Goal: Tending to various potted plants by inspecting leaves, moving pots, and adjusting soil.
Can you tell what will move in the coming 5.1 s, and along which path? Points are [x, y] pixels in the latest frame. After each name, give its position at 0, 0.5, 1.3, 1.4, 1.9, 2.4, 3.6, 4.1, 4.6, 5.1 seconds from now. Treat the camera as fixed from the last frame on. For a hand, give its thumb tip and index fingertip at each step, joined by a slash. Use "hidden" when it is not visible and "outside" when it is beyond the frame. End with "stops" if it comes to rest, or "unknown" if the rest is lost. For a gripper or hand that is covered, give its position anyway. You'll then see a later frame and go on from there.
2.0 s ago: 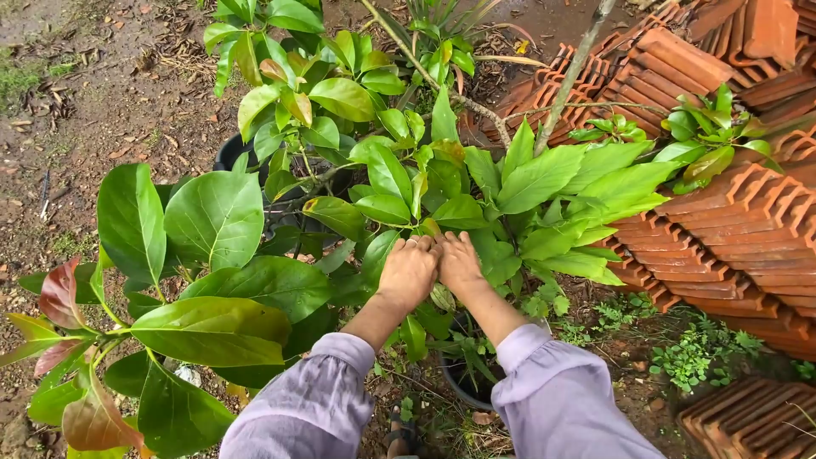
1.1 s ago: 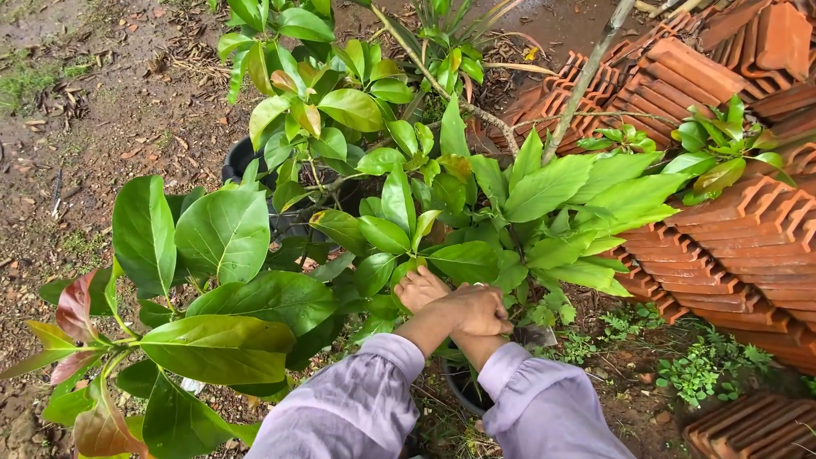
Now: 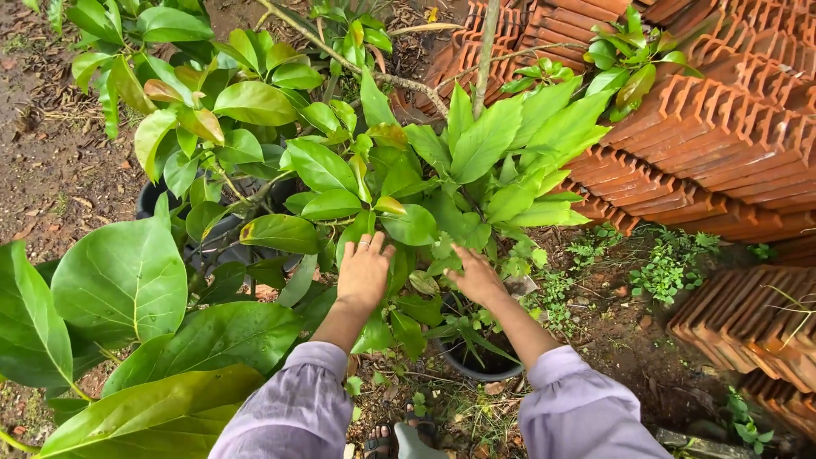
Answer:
left hand: [373, 268]/[390, 253] [381, 280]/[404, 257] [387, 268]/[402, 251] [385, 273]/[399, 254] [365, 335]/[382, 322] [399, 366]/[411, 361] [444, 394]/[456, 392] [455, 388]/[465, 388] [491, 399]/[499, 395] [465, 391]/[469, 393]
right hand: [445, 272]/[451, 246] [444, 281]/[435, 273] [454, 245]/[454, 249] [456, 256]/[457, 254] [388, 339]/[392, 333] [487, 356]/[487, 355] [510, 426]/[506, 423] [500, 414]/[500, 415] [555, 412]/[553, 403] [501, 415]/[499, 409]

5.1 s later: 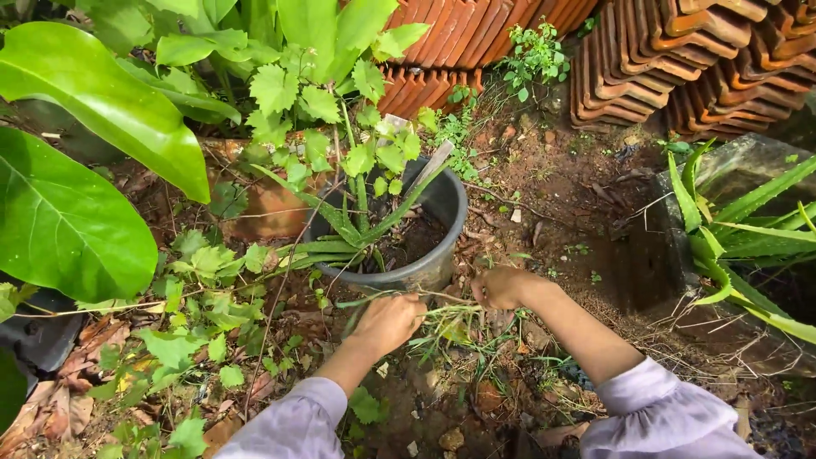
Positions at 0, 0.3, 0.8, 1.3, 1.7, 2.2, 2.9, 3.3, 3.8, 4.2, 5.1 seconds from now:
clump of green grass weeds: [446, 319] [445, 287] [425, 303] stops
left hand: [414, 319]/[423, 320] [411, 280]/[406, 273] [401, 265]/[391, 269] [396, 263]/[391, 261] [395, 253]/[387, 256] [386, 261]/[382, 262] [370, 276]/[375, 259] [372, 269]/[376, 264] [379, 266]/[380, 262] [388, 268]/[388, 261] [378, 283]/[388, 274]
right hand: [484, 310]/[476, 307] [484, 254]/[480, 255] [429, 232]/[419, 225] [426, 227]/[415, 222] [464, 206]/[455, 206] [473, 261]/[483, 270] [437, 232]/[421, 224] [441, 220]/[440, 226] [497, 251]/[488, 252] [484, 243]/[468, 235] [426, 220]/[421, 221]

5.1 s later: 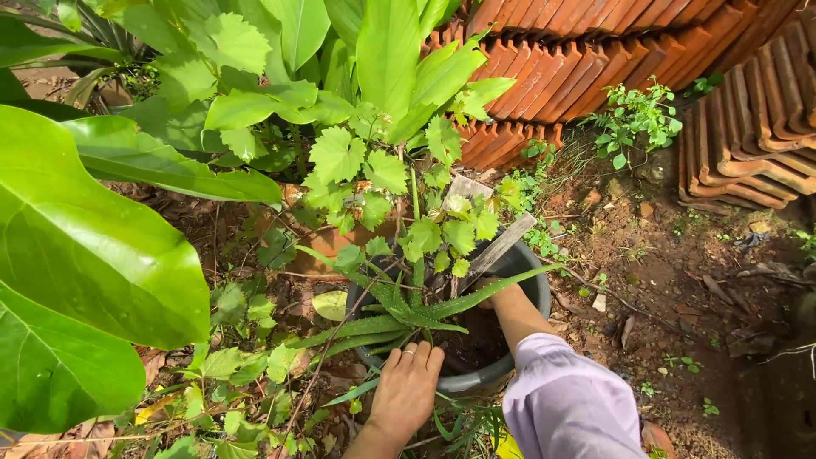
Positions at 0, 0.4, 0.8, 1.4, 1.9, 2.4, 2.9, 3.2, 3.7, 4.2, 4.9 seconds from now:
trailing leafy grapevine branch: [229, 389] [229, 389] [229, 389] [229, 389] [229, 389] [229, 389] [229, 389] [229, 389] [189, 410] [151, 417] outside
left hand: [420, 371]/[433, 361] [421, 372]/[436, 360] [425, 367]/[437, 361] [409, 454]/[405, 388] [405, 428]/[393, 388] [380, 403]/[384, 382] [368, 353]/[372, 327] [355, 327]/[352, 323] [372, 330]/[363, 338] [325, 328]/[316, 320] [263, 369]/[263, 377]
right hand: [485, 294]/[479, 293] [489, 283]/[486, 284] [511, 292]/[500, 292] [569, 359]/[570, 353] [527, 345]/[519, 328] [458, 393]/[458, 393] [481, 305]/[472, 305] [423, 329]/[411, 318] [418, 295]/[420, 293] [392, 306]/[384, 293] [369, 361]/[361, 350]

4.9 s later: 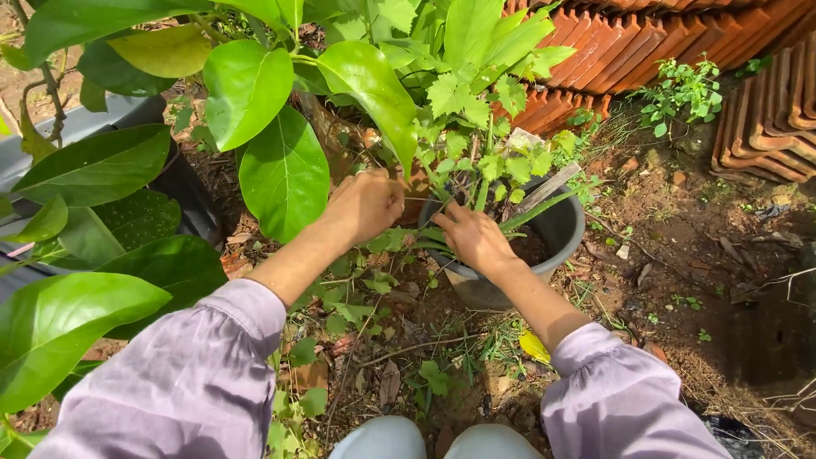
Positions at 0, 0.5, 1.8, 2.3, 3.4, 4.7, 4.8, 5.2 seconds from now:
trailing leafy grapevine branch: [338, 287] [310, 265] [302, 227] [313, 225] [315, 228] [309, 230] [309, 230] [312, 241]
left hand: [396, 211]/[392, 218] [378, 323]/[378, 317] [341, 256]/[348, 260] [374, 261]/[367, 264] [379, 279]/[382, 282] [370, 283]/[375, 289] stops
right hand: [447, 232]/[441, 226] [399, 280]/[394, 271] [343, 301]/[350, 295] [400, 272]/[406, 283] [402, 265]/[401, 262] [400, 285]/[402, 288] stops

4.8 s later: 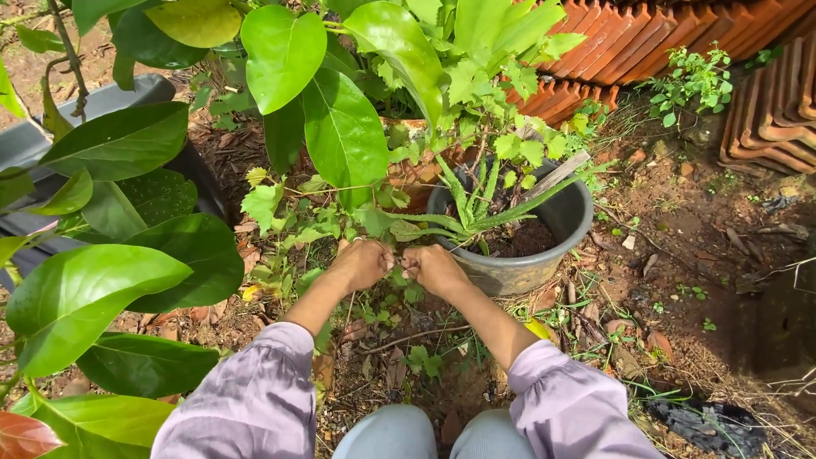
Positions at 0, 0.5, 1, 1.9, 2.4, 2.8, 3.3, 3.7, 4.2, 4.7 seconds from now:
yellow fallen leaf: [538, 330] [538, 330] [538, 330] [538, 330] [538, 330] [538, 330] [538, 330] [538, 330] [538, 330] [646, 319]
trailing leafy grapevine branch: [319, 217] [322, 228] [331, 223] [351, 228] stops
left hand: [380, 268]/[383, 276] [381, 273]/[384, 277] [395, 271]/[406, 262] [465, 322]/[470, 325] [557, 282]/[564, 276] [587, 309]/[594, 303] [508, 300]/[508, 305] [496, 298]/[497, 300] [499, 303]/[504, 297] [487, 295]/[492, 289]
right hand: [408, 272]/[409, 274] [408, 276]/[409, 275] [447, 269]/[451, 274] [532, 327]/[535, 333] [656, 270]/[628, 263] [670, 356]/[664, 355] [538, 332]/[535, 329] [606, 340]/[604, 345] [574, 347]/[569, 343] [632, 347]/[640, 345]

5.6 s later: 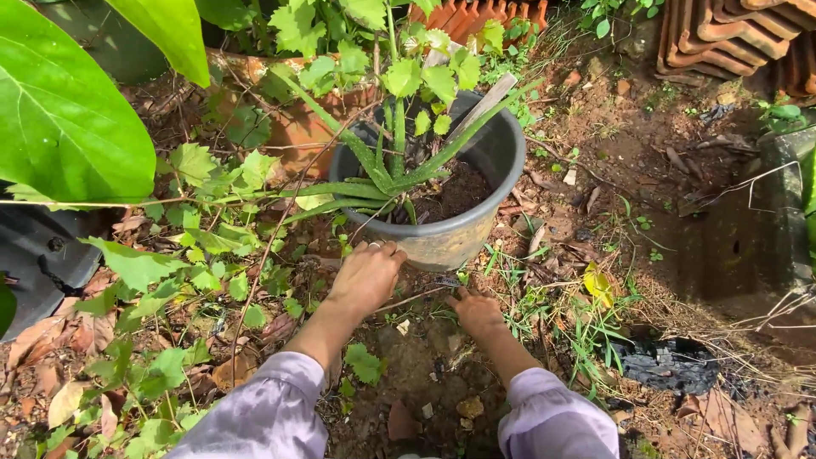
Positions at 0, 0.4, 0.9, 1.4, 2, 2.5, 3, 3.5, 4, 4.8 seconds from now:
left hand: [390, 273]/[399, 261] [381, 264]/[391, 251] [405, 236]/[410, 226] [400, 211]/[405, 198] [426, 216]/[431, 205] [497, 220]/[499, 212] [411, 190]/[417, 150] [387, 189]/[395, 146] [381, 195]/[387, 150] [374, 195]/[380, 150]
right hand: [467, 318]/[448, 305] [482, 307]/[478, 307] [547, 224]/[546, 218] [433, 158]/[432, 140] [513, 188]/[505, 183] [599, 232]/[597, 232] [513, 195]/[508, 193] [450, 179]/[432, 162] [447, 174]/[441, 176] [414, 216]/[408, 216]

